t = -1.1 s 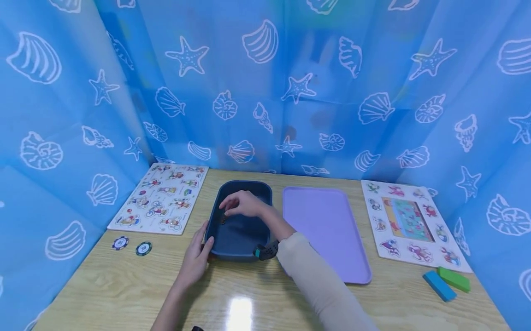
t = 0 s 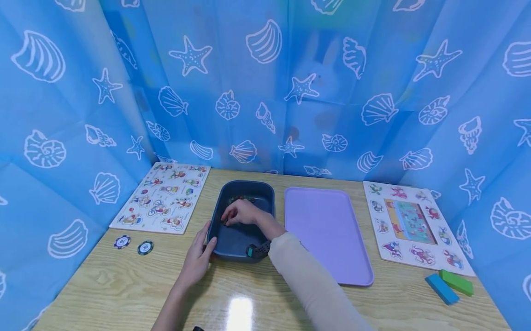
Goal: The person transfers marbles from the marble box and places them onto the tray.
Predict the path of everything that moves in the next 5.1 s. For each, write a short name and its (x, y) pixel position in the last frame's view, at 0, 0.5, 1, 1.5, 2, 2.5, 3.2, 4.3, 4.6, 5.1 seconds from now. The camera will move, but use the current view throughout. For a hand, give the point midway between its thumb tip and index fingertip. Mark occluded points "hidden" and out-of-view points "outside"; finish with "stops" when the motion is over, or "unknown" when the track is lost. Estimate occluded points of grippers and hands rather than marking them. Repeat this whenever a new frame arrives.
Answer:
dark glass marble: hidden (225, 220) (244, 201) (301, 190) (299, 202) stops
right hand: (230, 219) (231, 218) (250, 197) (304, 186) (302, 198) (301, 200) (300, 198) (227, 233) stops

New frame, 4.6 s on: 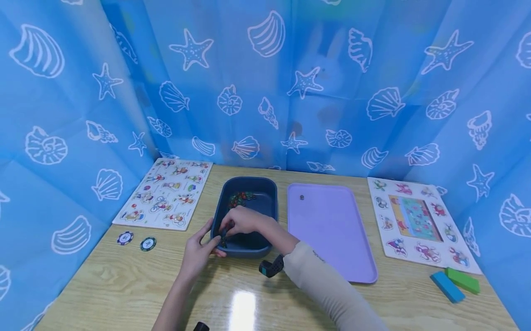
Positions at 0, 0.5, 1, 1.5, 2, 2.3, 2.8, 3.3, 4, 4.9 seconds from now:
green glass marble: hidden (223, 236) (233, 217) (283, 186) (313, 193) (312, 199) (313, 198) (313, 198) hidden (316, 201)
right hand: (229, 232) (229, 234) (238, 216) (287, 185) (315, 193) (315, 196) (315, 197) (315, 197) (310, 192) (235, 228)

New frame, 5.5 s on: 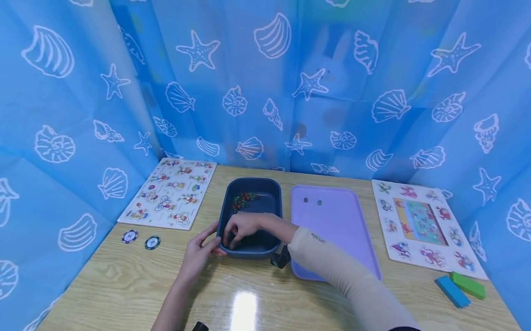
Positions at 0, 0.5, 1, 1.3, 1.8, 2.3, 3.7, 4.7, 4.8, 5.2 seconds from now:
dark glass marble: (227, 245) (231, 240) (268, 201) (303, 188) (320, 198) (318, 201) stops
right hand: (233, 243) (236, 235) (272, 199) (305, 186) (321, 196) (320, 199) (242, 221) (236, 239) stops

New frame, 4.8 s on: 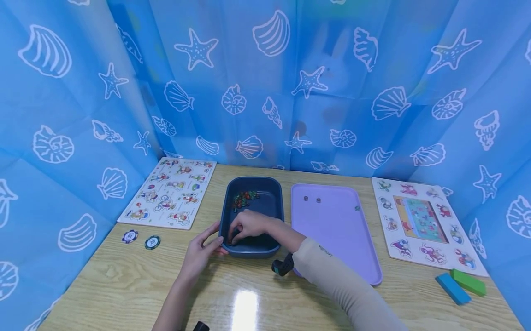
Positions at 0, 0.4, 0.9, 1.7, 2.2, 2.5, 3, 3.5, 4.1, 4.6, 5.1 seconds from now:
reddish glass marble: (230, 242) (230, 243) (237, 221) (326, 196) (328, 201) stops
right hand: (236, 238) (235, 238) (243, 219) (327, 193) (329, 198) (330, 200) (327, 195) (287, 189) (246, 196) (238, 206) (240, 207)

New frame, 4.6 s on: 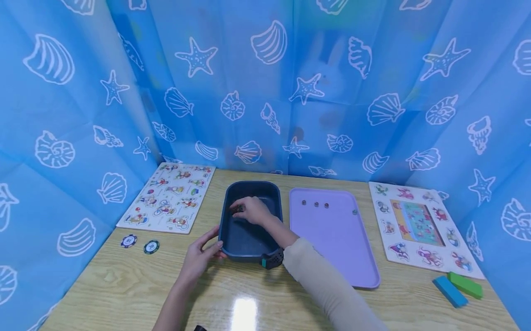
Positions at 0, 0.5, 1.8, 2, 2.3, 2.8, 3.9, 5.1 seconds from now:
teal glass marble: hidden (233, 214) (285, 192) (312, 190) (335, 201) (337, 207) stops
right hand: (237, 210) (238, 211) (288, 191) (314, 190) (335, 198) (339, 204) (265, 189) (250, 205)

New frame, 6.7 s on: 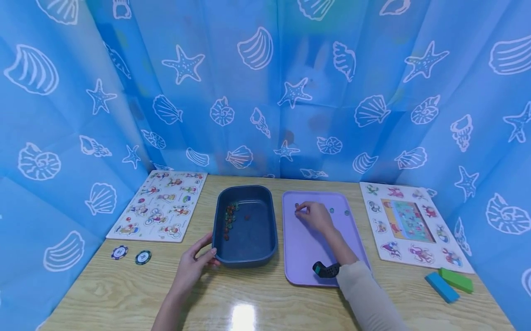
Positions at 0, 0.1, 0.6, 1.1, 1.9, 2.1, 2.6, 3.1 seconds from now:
glass marble: hidden hidden hidden hidden (229, 224) (229, 225) (230, 219) (265, 200)
right hand: (299, 209) (299, 210) (296, 202) (246, 208) (235, 222) (235, 223) (236, 216) (270, 198)

